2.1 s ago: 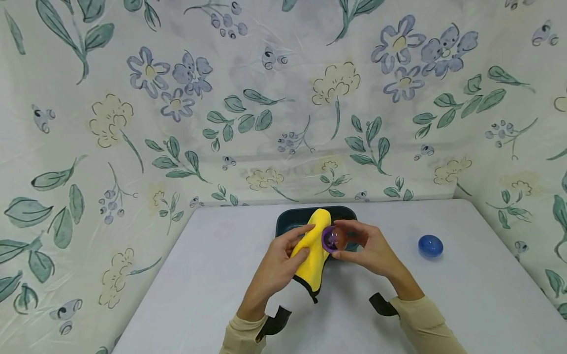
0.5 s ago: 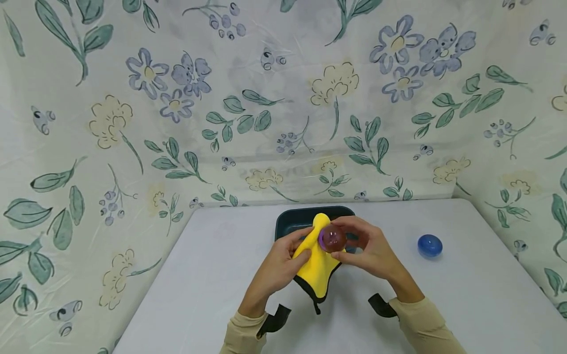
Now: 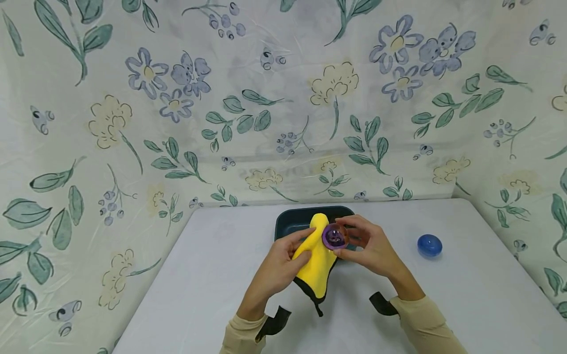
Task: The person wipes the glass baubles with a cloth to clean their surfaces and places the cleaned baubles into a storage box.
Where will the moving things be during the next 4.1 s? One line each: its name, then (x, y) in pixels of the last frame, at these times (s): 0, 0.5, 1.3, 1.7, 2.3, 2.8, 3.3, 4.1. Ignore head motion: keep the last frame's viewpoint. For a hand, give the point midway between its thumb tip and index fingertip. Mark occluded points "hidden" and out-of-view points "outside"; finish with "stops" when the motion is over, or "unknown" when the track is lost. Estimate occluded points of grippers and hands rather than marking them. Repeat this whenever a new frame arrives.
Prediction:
purple glass bauble: (335, 237) (335, 239) (329, 250) (328, 246) (332, 237) (333, 239) (334, 242) (328, 252)
right hand: (320, 235) (319, 238) (313, 248) (314, 245) (318, 235) (318, 237) (318, 240) (311, 250)

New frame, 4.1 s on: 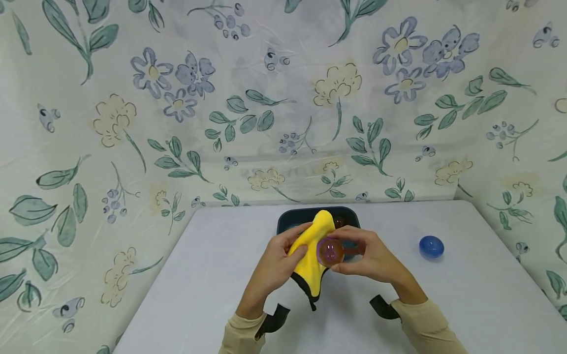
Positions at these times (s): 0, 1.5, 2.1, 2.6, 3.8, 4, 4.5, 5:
purple glass bauble: (330, 252) (336, 238) (336, 240) (334, 247) (331, 242) (333, 238) (335, 237) (330, 245)
right hand: (314, 249) (322, 236) (320, 238) (315, 247) (317, 239) (319, 236) (321, 236) (316, 244)

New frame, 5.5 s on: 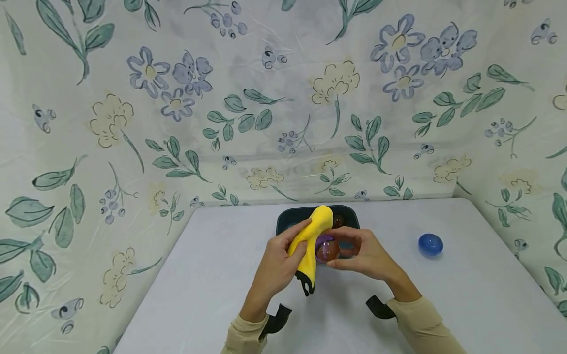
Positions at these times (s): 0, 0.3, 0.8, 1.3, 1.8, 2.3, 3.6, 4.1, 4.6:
purple glass bauble: (327, 249) (326, 250) (325, 246) (325, 243) (329, 235) (332, 237) (329, 241) (331, 237) (334, 236)
right hand: (311, 246) (310, 246) (310, 245) (311, 242) (317, 233) (318, 236) (315, 240) (317, 236) (319, 235)

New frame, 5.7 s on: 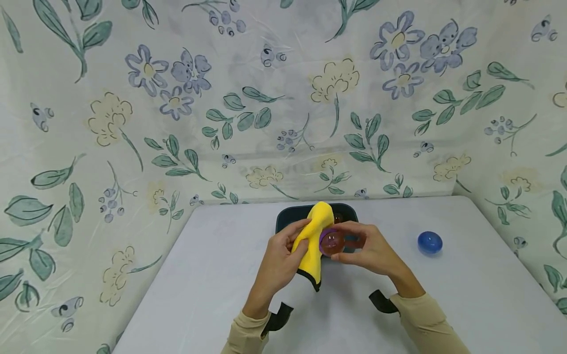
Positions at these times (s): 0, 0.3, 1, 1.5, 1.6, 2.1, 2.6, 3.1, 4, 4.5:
right hand: (315, 241) (314, 242) (316, 234) (320, 230) (320, 230) (318, 234) (315, 242) (312, 246) (315, 236) (317, 231)

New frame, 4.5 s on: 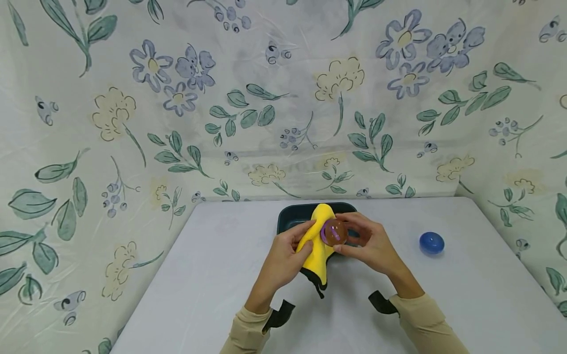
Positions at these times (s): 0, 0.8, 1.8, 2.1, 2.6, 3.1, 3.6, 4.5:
yellow cloth with black trim: (316, 248) (312, 243) (320, 256) (318, 261) (305, 279) (279, 298) stops
purple glass bauble: (333, 233) (333, 238) (333, 239) (332, 240) (337, 231) (334, 213) (327, 217) (324, 230)
left hand: (301, 229) (297, 226) (301, 231) (296, 237) (278, 258) (247, 279) (246, 283) (246, 284)
right hand: (319, 230) (317, 238) (320, 239) (319, 238) (324, 231) (321, 215) (314, 216) (310, 229)

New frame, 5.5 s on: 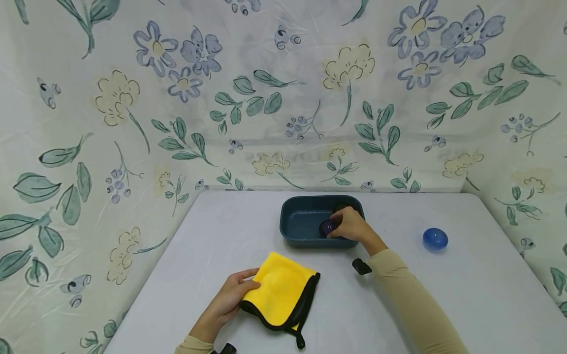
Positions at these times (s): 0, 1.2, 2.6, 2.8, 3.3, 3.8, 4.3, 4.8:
yellow cloth with black trim: (280, 291) (280, 292) (284, 291) (285, 289) (289, 276) (292, 248) (299, 225) (314, 223)
purple glass bauble: (329, 228) (344, 228) (344, 228) (344, 228) (344, 228) (344, 228) hidden hidden
blue glass bauble: (435, 239) (435, 239) (431, 239) (427, 243) (409, 233) (377, 225) (347, 222) (332, 226)
left hand: (248, 274) (250, 275) (253, 275) (255, 272) (264, 259) (267, 233) (273, 212) (295, 212)
right hand: (314, 227) (413, 210) (414, 239) (411, 240) (394, 230) (363, 223) (334, 220) (318, 226)

